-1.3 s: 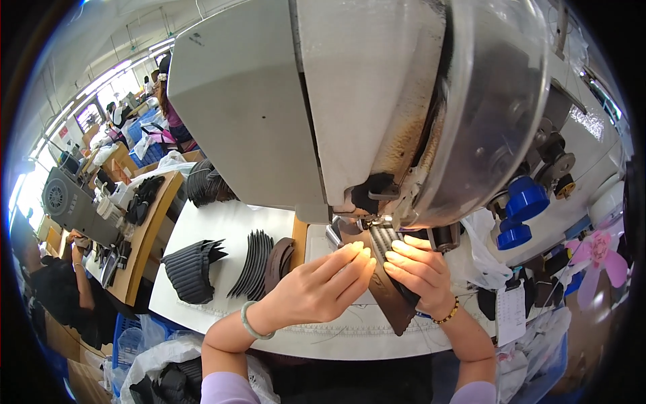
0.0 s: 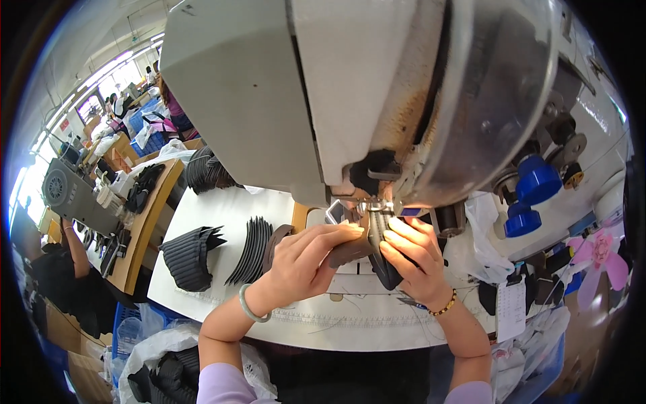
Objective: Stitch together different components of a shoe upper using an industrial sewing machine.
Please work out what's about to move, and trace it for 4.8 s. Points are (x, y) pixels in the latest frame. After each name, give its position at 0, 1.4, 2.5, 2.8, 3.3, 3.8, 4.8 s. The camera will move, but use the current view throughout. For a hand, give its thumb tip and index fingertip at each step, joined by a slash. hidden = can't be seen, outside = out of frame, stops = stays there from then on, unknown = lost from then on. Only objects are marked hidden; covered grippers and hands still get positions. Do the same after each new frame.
black and brown shoe upper: (376, 252) (377, 251) (376, 237) (376, 236) (377, 234) (379, 226) (384, 228)
left hand: (335, 256)/(354, 236) (344, 263)/(362, 241) (349, 247)/(358, 227) (347, 261)/(364, 243) (340, 260)/(360, 239) (349, 251)/(362, 237) (354, 250)/(362, 245)
right hand: (383, 258)/(380, 247) (388, 255)/(379, 240) (387, 252)/(380, 243) (389, 250)/(383, 239) (386, 245)/(380, 235) (378, 246)/(379, 244) (391, 251)/(409, 223)

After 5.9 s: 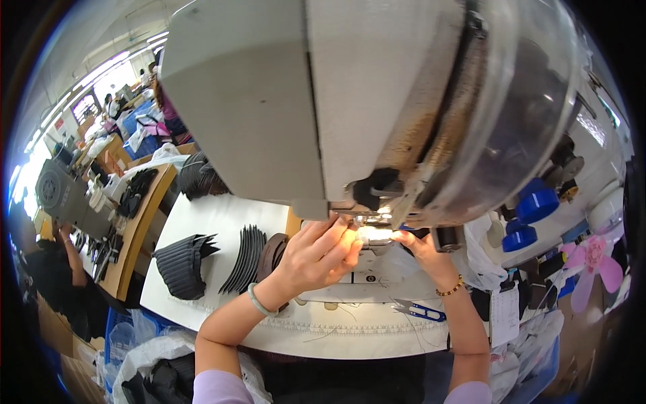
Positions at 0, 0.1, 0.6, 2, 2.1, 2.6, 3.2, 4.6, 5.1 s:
black and brown shoe upper: (376, 235) (369, 238) (389, 208) (354, 322) (353, 321) (203, 270) hidden hidden hidden
stack of black ribbed shoe uppers: (184, 266) (184, 266) (184, 266) (184, 266) (184, 266) (176, 277) (167, 290) hidden hidden
left hand: (349, 245)/(347, 235) (346, 244)/(344, 237) (320, 231)/(323, 222) (343, 314)/(344, 301) (341, 314)/(342, 301) (207, 297)/(197, 289) (175, 264)/(153, 251) unknown
right hand: (391, 232)/(398, 217) (384, 236)/(391, 213) (379, 228)/(394, 194) (362, 329)/(364, 305) (360, 328)/(361, 304) (348, 336)/(355, 295) (420, 288)/(419, 269) (381, 314)/(372, 308) (433, 281)/(429, 268)

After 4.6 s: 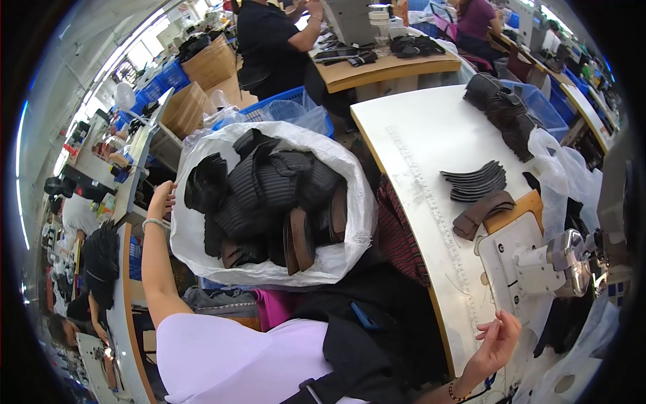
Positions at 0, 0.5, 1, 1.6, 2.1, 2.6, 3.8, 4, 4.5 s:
curved brown leather strip: hidden hidden hidden (506, 195) (534, 263) (534, 260) (534, 288) stops
black ribbed fabric panel: (563, 315) (563, 315) (563, 315) (547, 361) (554, 297) (554, 296) (553, 302) stops
left hand: (169, 184)/(170, 189) (424, 135)/(439, 135) (486, 212)/(480, 190) (500, 200)/(499, 205) (534, 266)/(535, 280) (544, 252)/(554, 241) (533, 262)/(555, 276) (534, 262)/(557, 276) (536, 255)/(566, 266)
right hand: (494, 323)/(499, 313) (525, 352)/(536, 341) (540, 324)/(553, 322) (540, 374)/(546, 373) (555, 334)/(570, 329) (540, 305)/(552, 286) (537, 304)/(548, 290) stops

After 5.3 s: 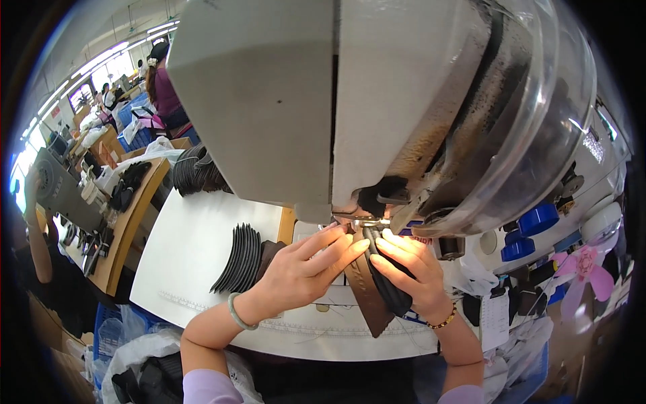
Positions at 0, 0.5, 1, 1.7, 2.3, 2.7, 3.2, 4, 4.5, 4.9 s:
curved brown leather strip: (363, 285) (361, 283) (358, 282) (367, 286) (366, 286) (364, 281) (363, 287) (326, 291) (321, 291) (306, 293)
black ribbed fabric panel: (389, 275) (385, 271) (382, 269) (385, 263) (384, 266) (382, 266) (379, 269) (369, 274) (362, 280) (339, 299)
left hand: (333, 266)/(356, 243) (337, 263)/(362, 245) (339, 270)/(349, 256) (342, 279)/(359, 264) (344, 283)/(358, 268) (343, 278)/(358, 261) (339, 279)/(361, 264) (328, 274)/(344, 257) (324, 276)/(338, 261) (301, 291)/(318, 291)
right hand: (383, 276)/(371, 259) (380, 271)/(372, 256) (379, 278)/(374, 270) (382, 278)/(376, 268) (381, 282)/(374, 271) (378, 278)/(372, 263) (373, 281)/(371, 268) (434, 299)/(426, 244) (524, 204)/(508, 171) (470, 241)/(459, 230)

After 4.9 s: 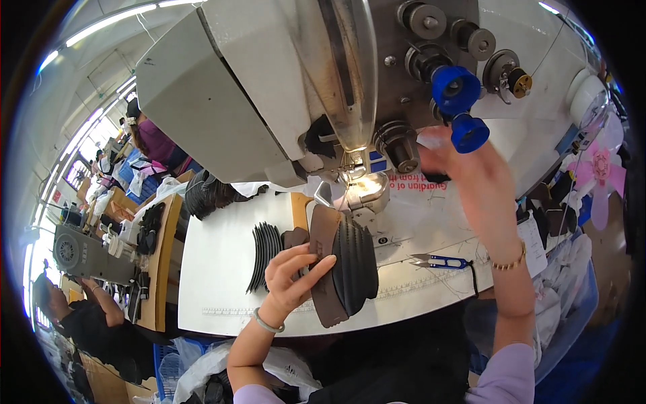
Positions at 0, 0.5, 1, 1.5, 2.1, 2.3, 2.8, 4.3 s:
curved brown leather strip: (323, 265) (335, 255) (334, 261) (326, 262) (344, 262) (289, 270) (233, 275) (224, 277)
black ribbed fabric panel: (355, 263) (362, 254) (364, 265) (360, 267) (314, 231) (320, 252) (234, 242) (226, 246)
blue thread snips: (442, 262) (450, 258) (380, 235) (376, 230) (394, 225) (402, 223) (418, 218) (360, 271)
left hand: (320, 265)/(332, 259) (330, 265)/(335, 249) (343, 262)/(325, 248) (338, 257)/(316, 235) (324, 280)/(354, 257) (290, 278)/(290, 252) (212, 264)/(211, 261) (346, 210)/(359, 206)
right hand: (450, 163)/(437, 157) (447, 264)/(446, 251) (370, 244)/(382, 219) (364, 238)/(374, 223) (374, 230)/(388, 228) (380, 234)/(397, 227) (383, 203)/(395, 194) (360, 251)/(360, 243)

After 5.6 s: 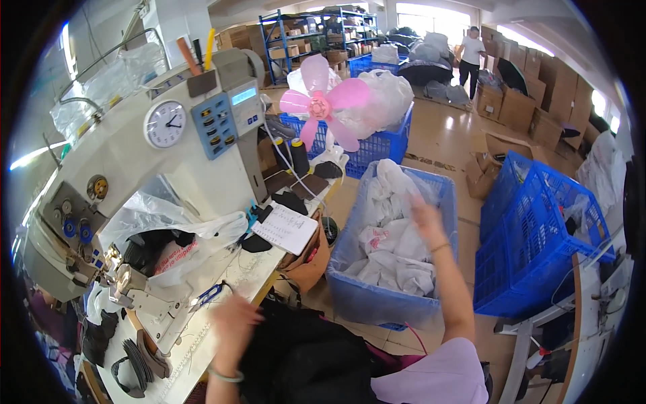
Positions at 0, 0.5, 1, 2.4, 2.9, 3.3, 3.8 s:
tangle of loose black thread: hidden hidden hidden (249, 332) (180, 344) (168, 335) (139, 377)
left hand: (249, 306)/(251, 295) (257, 287)/(262, 275) (331, 328)/(335, 323) (227, 312)/(271, 314) (157, 340)/(176, 356) (169, 339)/(158, 315) (137, 370)/(149, 376)
right hand: (416, 206)/(410, 203) (432, 183)/(425, 171) (317, 282)/(307, 287) (244, 315)/(250, 326) (201, 361)/(199, 359) (148, 315)/(163, 329) (126, 364)/(129, 370)

